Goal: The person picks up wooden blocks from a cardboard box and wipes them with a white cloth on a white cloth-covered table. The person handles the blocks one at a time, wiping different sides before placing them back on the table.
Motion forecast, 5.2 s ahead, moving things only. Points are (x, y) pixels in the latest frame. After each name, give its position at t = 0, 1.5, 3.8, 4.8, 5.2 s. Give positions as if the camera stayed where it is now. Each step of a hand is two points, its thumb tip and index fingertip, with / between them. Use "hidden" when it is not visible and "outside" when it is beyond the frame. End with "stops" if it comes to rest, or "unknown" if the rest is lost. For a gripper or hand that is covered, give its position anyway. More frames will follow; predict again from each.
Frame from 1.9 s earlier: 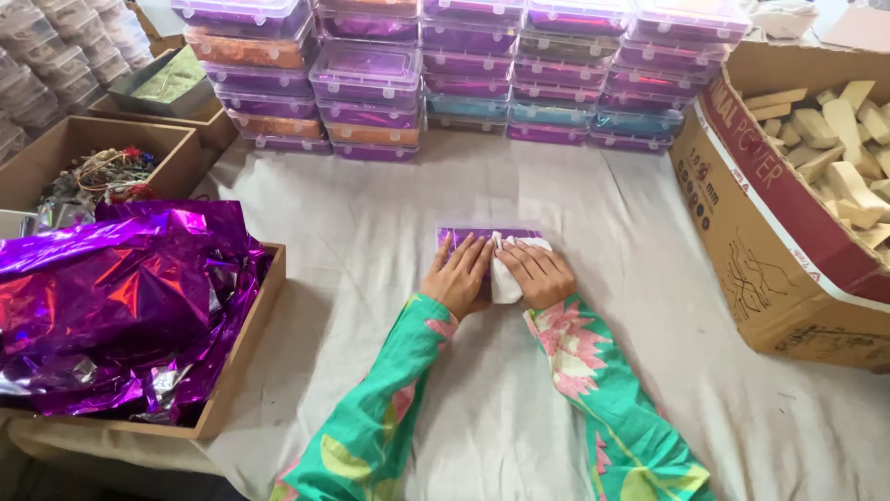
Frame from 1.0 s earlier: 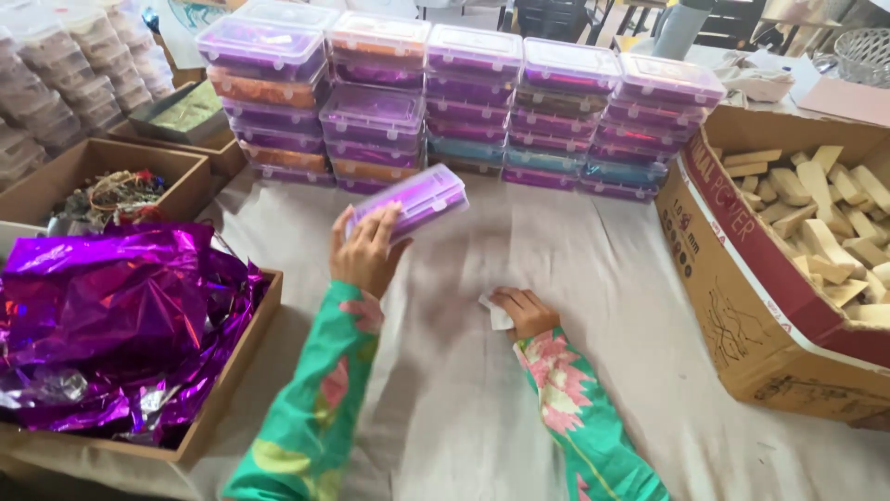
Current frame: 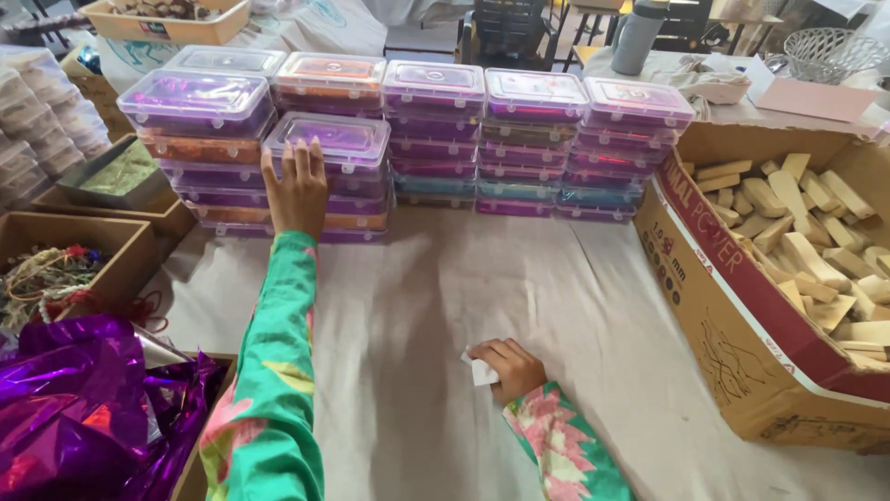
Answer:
white wiping cloth: (481, 369) (509, 346) (508, 366) (517, 354) (508, 360)
left hand: (314, 169)/(312, 137) outside (504, 357)/(486, 359) (518, 373)/(509, 365) (506, 379)/(496, 370)
right hand: (491, 371)/(475, 355) (524, 337)/(527, 320) unknown

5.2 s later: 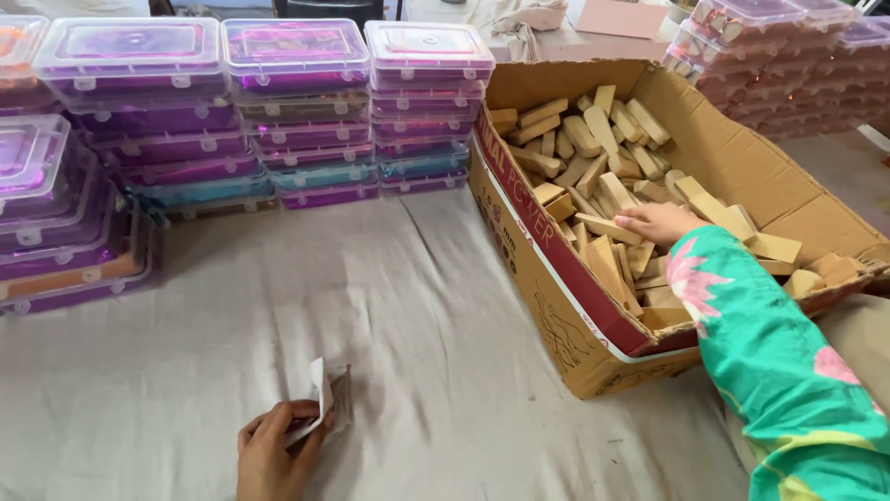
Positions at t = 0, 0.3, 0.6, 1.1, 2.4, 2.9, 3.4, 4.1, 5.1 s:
white wiping cloth: (325, 399) (322, 406) (327, 408) (327, 408) (321, 400) (291, 444) (177, 465) (340, 457) (428, 366)
pale wooden block: hidden hidden hidden hidden (701, 155) (621, 114) (278, 444) (287, 424) (287, 424)
pale wooden block: hidden hidden hidden hidden hidden hidden (300, 402) (311, 379) (311, 379)
left hand: (326, 424)/(312, 418) (324, 432)/(311, 425) (325, 432)/(315, 425) (325, 434)/(318, 424) (322, 429)/(311, 421) (301, 466)/(285, 455) (197, 469)/(182, 468) (337, 463)/(341, 438) (267, 443)/(252, 405)
right hand: (619, 218)/(618, 193) (668, 167)/(676, 159) (672, 233)/(663, 219) (686, 192)/(705, 178) (692, 169)/(699, 168) (626, 221)/(626, 212) (333, 465)/(290, 470) (368, 425)/(342, 412) (422, 366)/(436, 342)

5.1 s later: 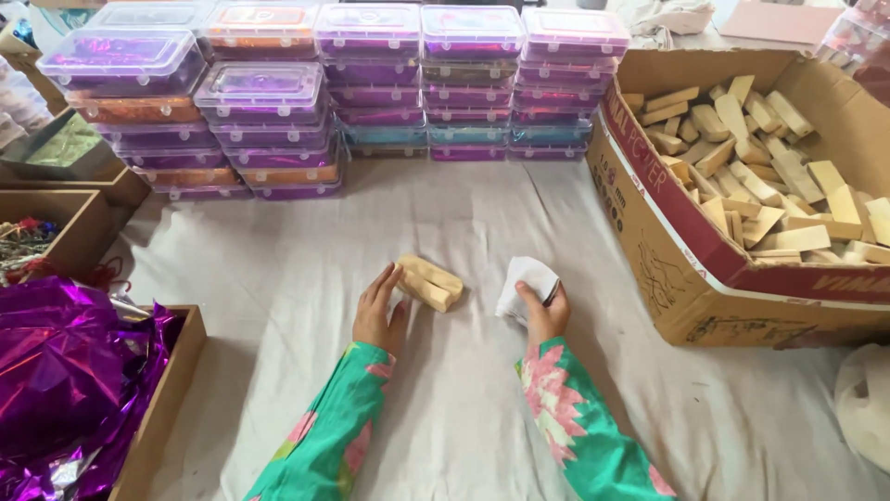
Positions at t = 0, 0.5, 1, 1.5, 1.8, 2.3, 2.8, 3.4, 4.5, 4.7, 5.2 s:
white wiping cloth: (526, 285) (514, 285) (502, 290) (490, 299) (458, 313) (468, 303) (468, 312) (471, 308) (487, 304) (444, 327) (443, 327)
pale wooden block: (423, 289) (423, 289) (426, 294) (454, 319) (438, 322) (445, 320) (446, 321) (450, 320) (458, 315) stops
left hand: (401, 304)/(399, 268) (410, 306)/(410, 274) (409, 293)/(405, 272) (439, 312)/(428, 310) (432, 309)/(426, 312) (431, 310)/(428, 311) (431, 308)/(428, 310) (448, 351)/(439, 317) (446, 350)/(438, 315) stops
right hand: (521, 283)/(535, 268) (514, 286)/(520, 270) (507, 286)/(506, 276) (494, 298)/(491, 282) (460, 338)/(446, 311) (479, 327)/(457, 307) (479, 328)/(456, 313) (482, 322)/(466, 300) (499, 319)/(479, 300) (460, 346)/(436, 329) (462, 346)/(442, 332)

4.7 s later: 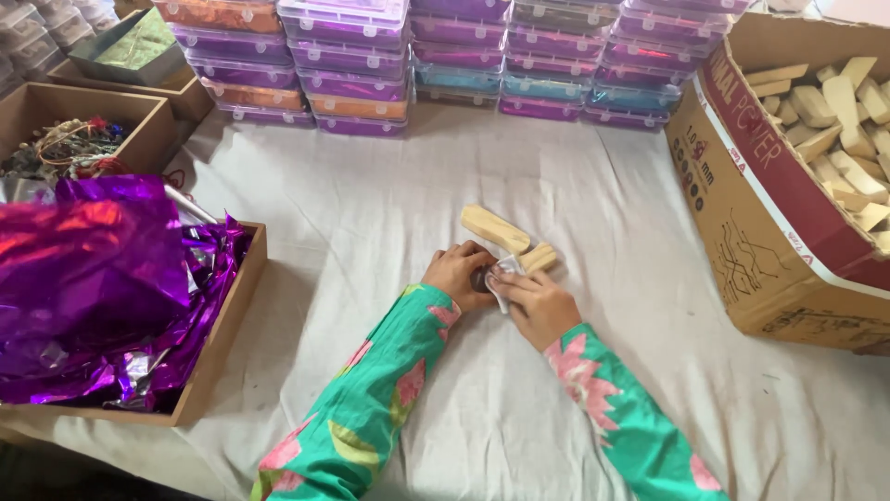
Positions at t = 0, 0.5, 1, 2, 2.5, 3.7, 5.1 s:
white wiping cloth: (503, 278) (502, 278) (506, 277) (508, 276) (520, 268) (534, 265) (519, 272)
right hand: (517, 299)/(495, 280) (519, 300)/(501, 283) (521, 299)/(500, 278) (524, 293)/(505, 275) (532, 288)/(514, 271) (539, 289)/(520, 266) (532, 291)/(513, 272)

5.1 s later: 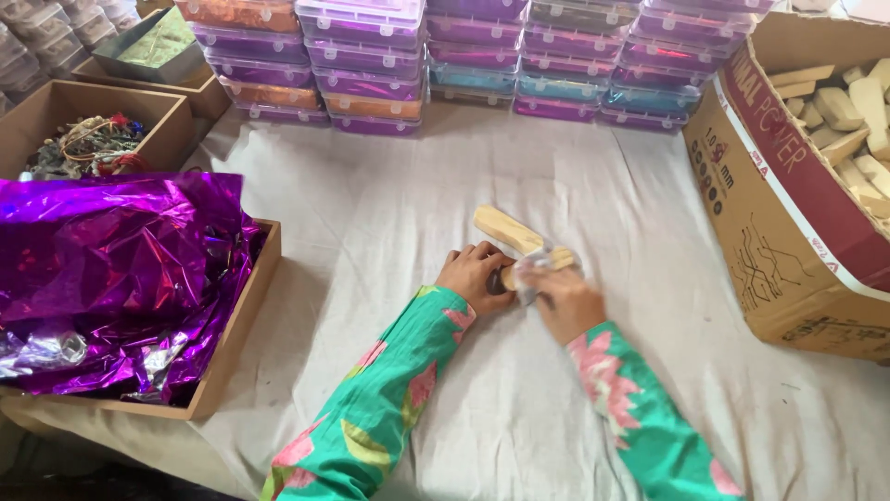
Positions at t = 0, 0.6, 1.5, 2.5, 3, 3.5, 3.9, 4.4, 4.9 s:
white wiping cloth: (530, 274) (523, 275) (521, 276) (533, 269) (542, 267) (552, 262) (537, 268) (508, 271) (520, 282)
pale wooden block: (540, 267) (542, 265) (543, 266) (539, 267) (537, 269) (533, 269) (536, 268) (545, 260) (563, 256)
left hand: (511, 301)/(511, 265) (510, 302)/(509, 265) (511, 302)/(509, 265) (512, 298)/(512, 264) (513, 299)/(513, 264) (511, 300)/(512, 266) (514, 296)/(511, 264) (506, 290)/(515, 243) (507, 295)/(519, 236)
right hand: (543, 293)/(523, 273) (536, 297)/(514, 275) (533, 298)/(513, 276) (545, 291)/(525, 272) (550, 289)/(530, 271) (560, 286)/(541, 264) (550, 288)/(530, 267) (526, 298)/(507, 280) (538, 292)/(518, 272)

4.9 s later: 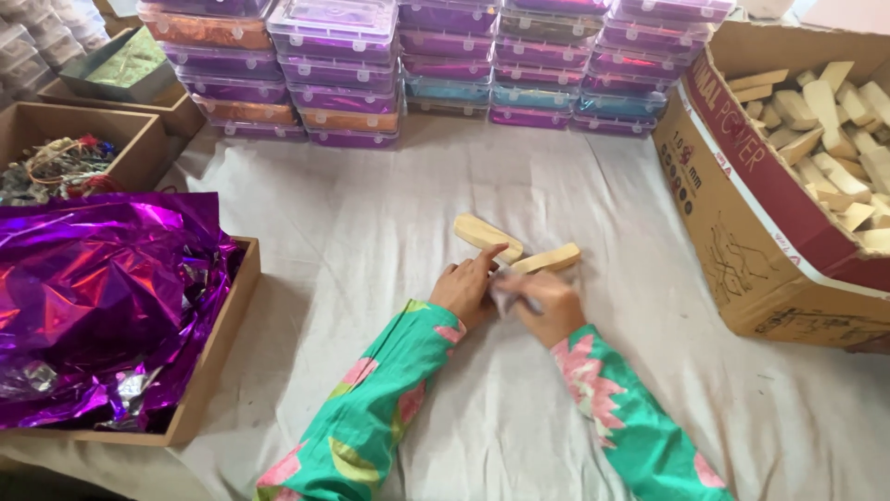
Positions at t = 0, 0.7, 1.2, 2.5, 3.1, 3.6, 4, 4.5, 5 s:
pale wooden block: (544, 262) (531, 261) (529, 261) (529, 263) (531, 262) (532, 263) (526, 264) stops
left hand: (492, 303)/(501, 243) (493, 287)/(486, 269) stops

